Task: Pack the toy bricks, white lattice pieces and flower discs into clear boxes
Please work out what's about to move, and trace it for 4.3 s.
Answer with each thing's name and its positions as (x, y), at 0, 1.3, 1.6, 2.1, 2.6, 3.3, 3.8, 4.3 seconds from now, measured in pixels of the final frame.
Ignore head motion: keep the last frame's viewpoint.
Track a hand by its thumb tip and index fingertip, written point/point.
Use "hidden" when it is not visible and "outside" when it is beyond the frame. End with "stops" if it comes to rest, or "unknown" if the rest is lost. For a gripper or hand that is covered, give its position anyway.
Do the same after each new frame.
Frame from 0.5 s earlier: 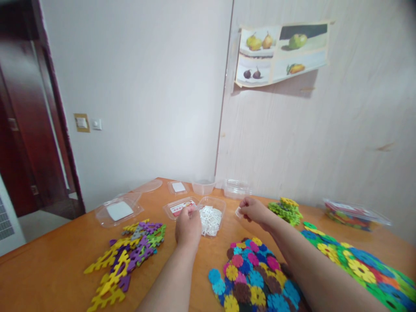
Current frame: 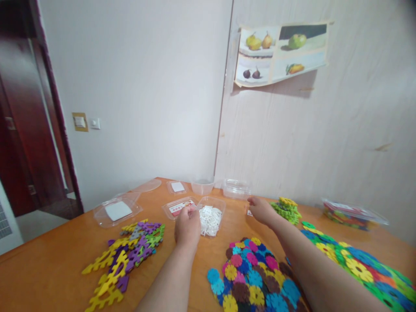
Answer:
clear box of white lattice pieces: (210, 217) (211, 217) (211, 216) (214, 217) (216, 217) (220, 215) stops
clear lid with red label: (179, 206) (179, 206) (179, 206) (179, 206) (181, 206) (181, 210) (216, 204) (227, 207)
left hand: (195, 212)/(195, 210) (195, 209)/(198, 210) (192, 208)/(197, 209) (183, 209)/(187, 207) (182, 215)/(184, 211) (179, 220)/(181, 217) (210, 210)/(209, 211) (219, 213)/(218, 213)
right hand: (251, 207)/(246, 205) (221, 228)/(221, 223) (220, 230)/(222, 226) (230, 217)/(227, 216) (228, 212)/(225, 208) unknown

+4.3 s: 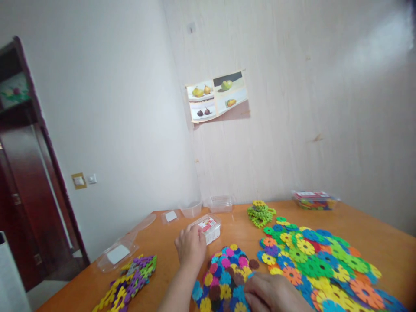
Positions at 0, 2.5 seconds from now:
left hand: (199, 233)/(201, 232) (193, 229)/(190, 234)
right hand: (248, 294)/(248, 307) (221, 219)/(221, 219)

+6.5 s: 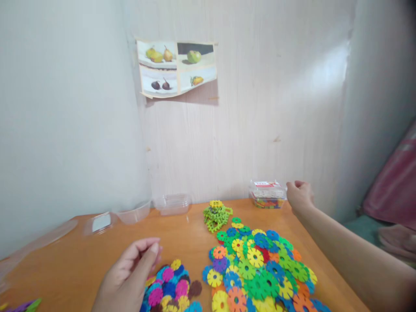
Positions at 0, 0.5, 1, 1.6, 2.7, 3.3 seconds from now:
left hand: (159, 248)/(156, 245) (125, 238)/(126, 240) (133, 244)/(136, 246) (137, 249)/(140, 252) (171, 269)/(171, 274) (176, 270)/(179, 263)

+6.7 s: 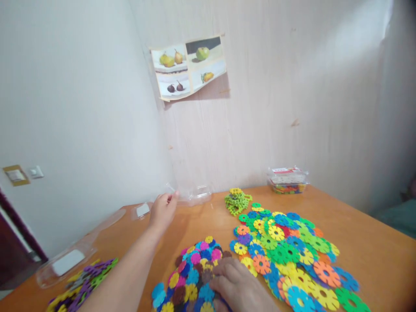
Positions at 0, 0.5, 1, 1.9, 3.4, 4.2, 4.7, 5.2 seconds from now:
clear plastic box: (180, 192) (160, 226) (162, 241) (157, 250) (158, 250) (163, 245) stops
left hand: (176, 195)/(175, 204) (149, 228)/(154, 221) (146, 229)/(148, 225) (137, 249)/(139, 244) (139, 245)/(145, 241) (138, 237)/(150, 234) (133, 237)/(150, 235) (134, 235)/(151, 235)
right hand: (213, 299)/(206, 289) (219, 301)/(205, 294) (218, 302)/(206, 299) (219, 301)/(204, 296) (217, 298)/(211, 298) (196, 224)/(199, 230) (196, 251)/(197, 248) (200, 258)/(195, 256)

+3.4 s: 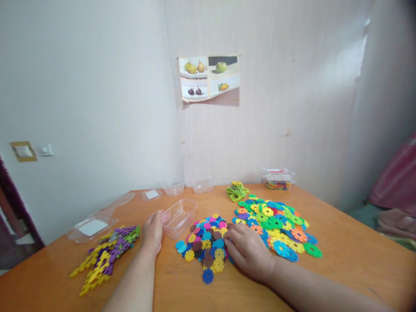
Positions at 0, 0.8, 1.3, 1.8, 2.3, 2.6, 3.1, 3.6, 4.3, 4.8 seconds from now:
yellow flower disc: hidden hidden hidden hidden hidden hidden (203, 211) (197, 207) (181, 221) (181, 221)
left hand: (163, 214)/(165, 212) (159, 210)/(166, 210) (156, 209)/(166, 211) (157, 207)/(166, 211) (158, 207)/(166, 211) (158, 207)/(167, 211) (162, 207)/(167, 211) (166, 213)/(169, 214) stops
right hand: (228, 242)/(223, 244) (208, 202)/(210, 206) (207, 222)/(207, 221) (210, 226)/(205, 225) (207, 224)/(207, 225) (205, 225)/(206, 226) (207, 207)/(207, 210) (196, 206)/(199, 208) (213, 219)/(212, 218) (209, 228)/(210, 224)

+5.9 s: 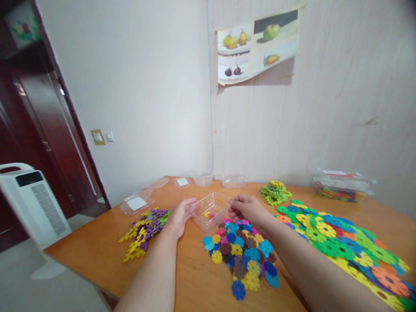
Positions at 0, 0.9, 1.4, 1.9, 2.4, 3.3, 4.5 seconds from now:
light blue flower disc: hidden hidden hidden hidden (231, 226) (213, 215) (213, 215)
right hand: (230, 204)/(232, 205) (233, 207)/(230, 202) (237, 210)/(233, 202) (242, 209)/(239, 208) (237, 232)/(236, 226) (238, 211)/(238, 210) (240, 218)/(240, 217)

